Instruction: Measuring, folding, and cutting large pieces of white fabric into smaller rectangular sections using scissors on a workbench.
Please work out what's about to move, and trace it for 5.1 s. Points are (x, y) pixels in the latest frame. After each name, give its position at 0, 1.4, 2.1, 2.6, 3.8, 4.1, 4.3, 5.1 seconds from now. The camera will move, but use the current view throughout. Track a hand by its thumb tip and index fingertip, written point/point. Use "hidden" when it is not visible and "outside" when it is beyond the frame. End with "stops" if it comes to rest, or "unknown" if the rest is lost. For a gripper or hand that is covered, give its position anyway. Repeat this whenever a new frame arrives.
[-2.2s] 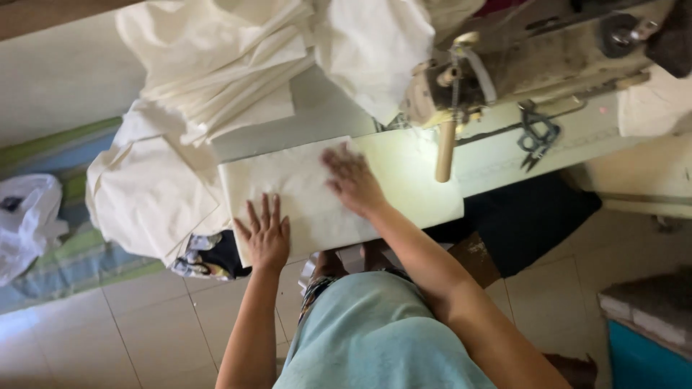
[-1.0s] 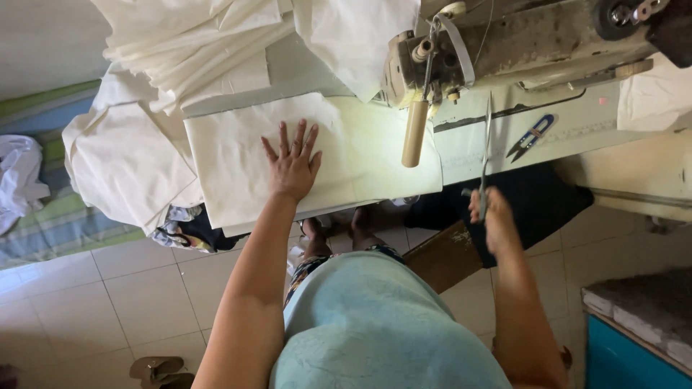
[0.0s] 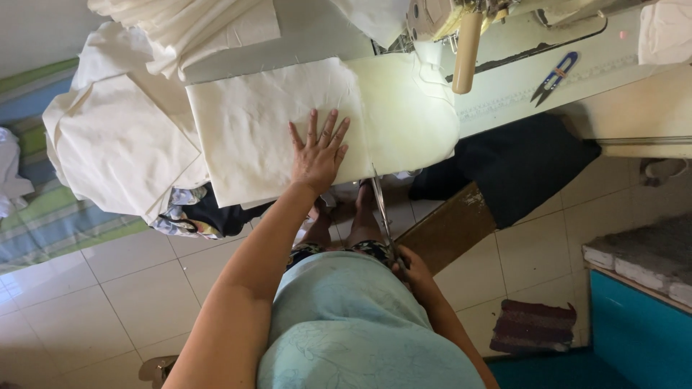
large metal scissors: (386, 221) (369, 176) (363, 149) (358, 120) (446, 190) (434, 203) (404, 187) (404, 184)
folded white fabric piece: (321, 128) (309, 127) (301, 127) (298, 128) (286, 129) (326, 78) (321, 80) (334, 83)
left hand: (346, 145)/(349, 119) (345, 146)/(341, 115) (344, 146)/(336, 114) (346, 146)/(337, 115) (339, 110)/(318, 86) (369, 120)/(395, 116) (361, 119)/(367, 99) (356, 125)/(351, 96)
right hand: (391, 256)/(387, 254) (367, 202)/(377, 220) (361, 174)/(374, 188) (358, 139)/(370, 157) (440, 235)/(454, 237) (435, 244)/(444, 243) (409, 230)/(416, 226) (405, 217)/(415, 223)

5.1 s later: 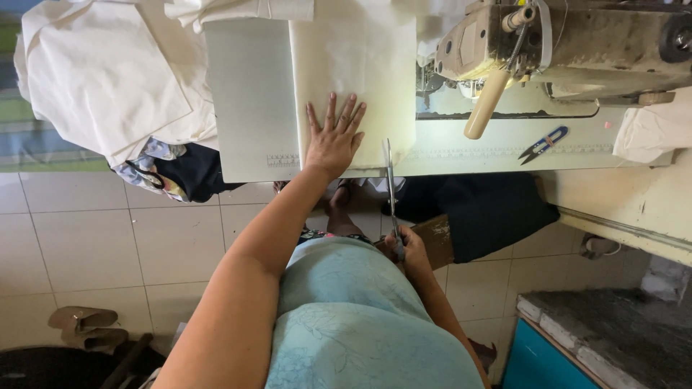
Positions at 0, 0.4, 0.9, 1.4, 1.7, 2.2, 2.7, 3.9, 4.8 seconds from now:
large metal scissors: (393, 203) (391, 205) (390, 202) (388, 194) (388, 203) (386, 192) (384, 188) (380, 159) (378, 168)
folded white fabric piece: (353, 86) (353, 85) (354, 88) (354, 87) (353, 92) (352, 100) (351, 102) (348, 130) (343, 126)
left hand: (362, 132)/(365, 103) (375, 148)/(372, 109) (376, 167)/(370, 116) (375, 173)/(369, 118) (374, 177)/(367, 120) (372, 182)/(364, 126) (364, 140)/(357, 109) (353, 132)/(346, 100) (367, 128)/(359, 89)
right hand: (383, 233)/(390, 241) (378, 239)/(390, 246) (376, 232)/(387, 241) (375, 226)/(386, 235) (375, 232)/(388, 242) (372, 219)/(382, 231) (368, 213)/(379, 226) (367, 186)/(372, 201) (363, 194)/(372, 208)

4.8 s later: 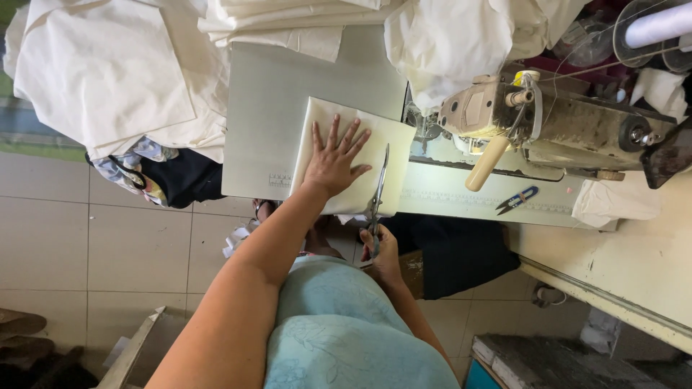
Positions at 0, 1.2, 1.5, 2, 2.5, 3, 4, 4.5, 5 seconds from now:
large metal scissors: (376, 205) (389, 228) (440, 261) (403, 240) (362, 235) (355, 236) (352, 230) (378, 225) (387, 212)
folded white fabric piece: (350, 162) (338, 171) (330, 146) (330, 113) (326, 130) (329, 128) stops
left hand: (372, 167)/(370, 131) (367, 184)/(371, 148) (322, 129)/(301, 98) (322, 178)/(340, 149) (349, 166)/(347, 152) (345, 153)/(351, 129) (348, 161)/(350, 130) (349, 160)/(352, 130) (353, 165)/(355, 132)
right hand: (360, 228)/(366, 242) (366, 247)/(372, 257) (412, 277)/(411, 274) (385, 273)/(388, 274) (362, 273)/(359, 257) (360, 278)/(354, 266) (381, 258)/(363, 254) (403, 256)/(369, 257) (406, 245)/(378, 245)

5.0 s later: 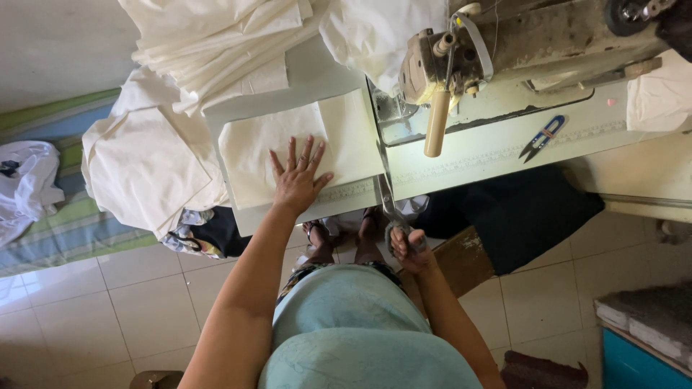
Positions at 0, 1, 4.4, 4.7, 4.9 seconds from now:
folded white fabric piece: (302, 149) (310, 175) hidden hidden hidden
large white fabric sheet: (145, 169) (145, 169) (164, 170) (161, 173) (142, 179)
left hand: (333, 173)/(324, 142) (341, 206)/(340, 174) (214, 160)/(203, 159) (142, 167)/(143, 169) (88, 129)/(84, 133)
right hand: (422, 229)/(395, 238) (408, 214)/(389, 223) unknown

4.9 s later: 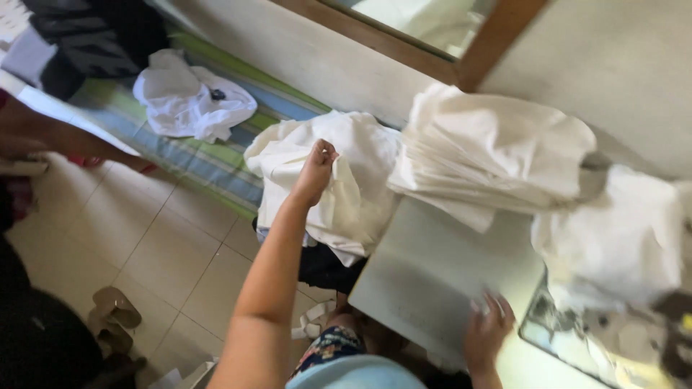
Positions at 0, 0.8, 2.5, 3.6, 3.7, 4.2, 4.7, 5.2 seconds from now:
large white fabric sheet: (314, 194) (465, 251) (547, 312) (457, 296) (452, 290) (470, 306) (503, 343) (518, 358)
left hand: (335, 154)/(333, 156) (453, 315)/(456, 293) (122, 108)/(139, 89) (368, 272)/(377, 241) (368, 272)/(371, 244) (403, 242)/(398, 230) (391, 273)/(387, 252) (410, 262)/(405, 243)
right hand: (476, 304)/(487, 293) (504, 292)/(491, 293) outside/(578, 383) (471, 305)/(469, 284) (501, 304)/(513, 283) (523, 335)/(519, 329) (557, 366)/(557, 368) (576, 377)/(583, 371)

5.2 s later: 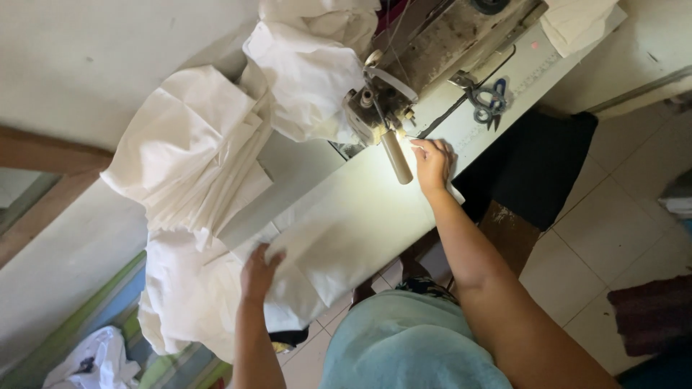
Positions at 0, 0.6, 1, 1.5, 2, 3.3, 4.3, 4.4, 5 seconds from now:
large white fabric sheet: (337, 232) (342, 236) (340, 234) (339, 235) (340, 234) (349, 211) (387, 188) (386, 187) (370, 187)
left hand: (282, 253)/(270, 246) (284, 256)/(271, 250) (276, 254)/(265, 252) (276, 256)/(267, 256) (274, 253)/(268, 266) (345, 225)/(338, 203) (294, 235)/(283, 224) (281, 240)/(270, 228) (257, 279)/(234, 283)
right hand: (417, 149)/(412, 143) (413, 148)/(411, 144) (415, 137)/(422, 144) (417, 139)/(420, 130) (416, 140)/(430, 134) (364, 198)/(358, 179) (405, 175)/(398, 155) (407, 172)/(401, 153) (409, 166)/(404, 144)

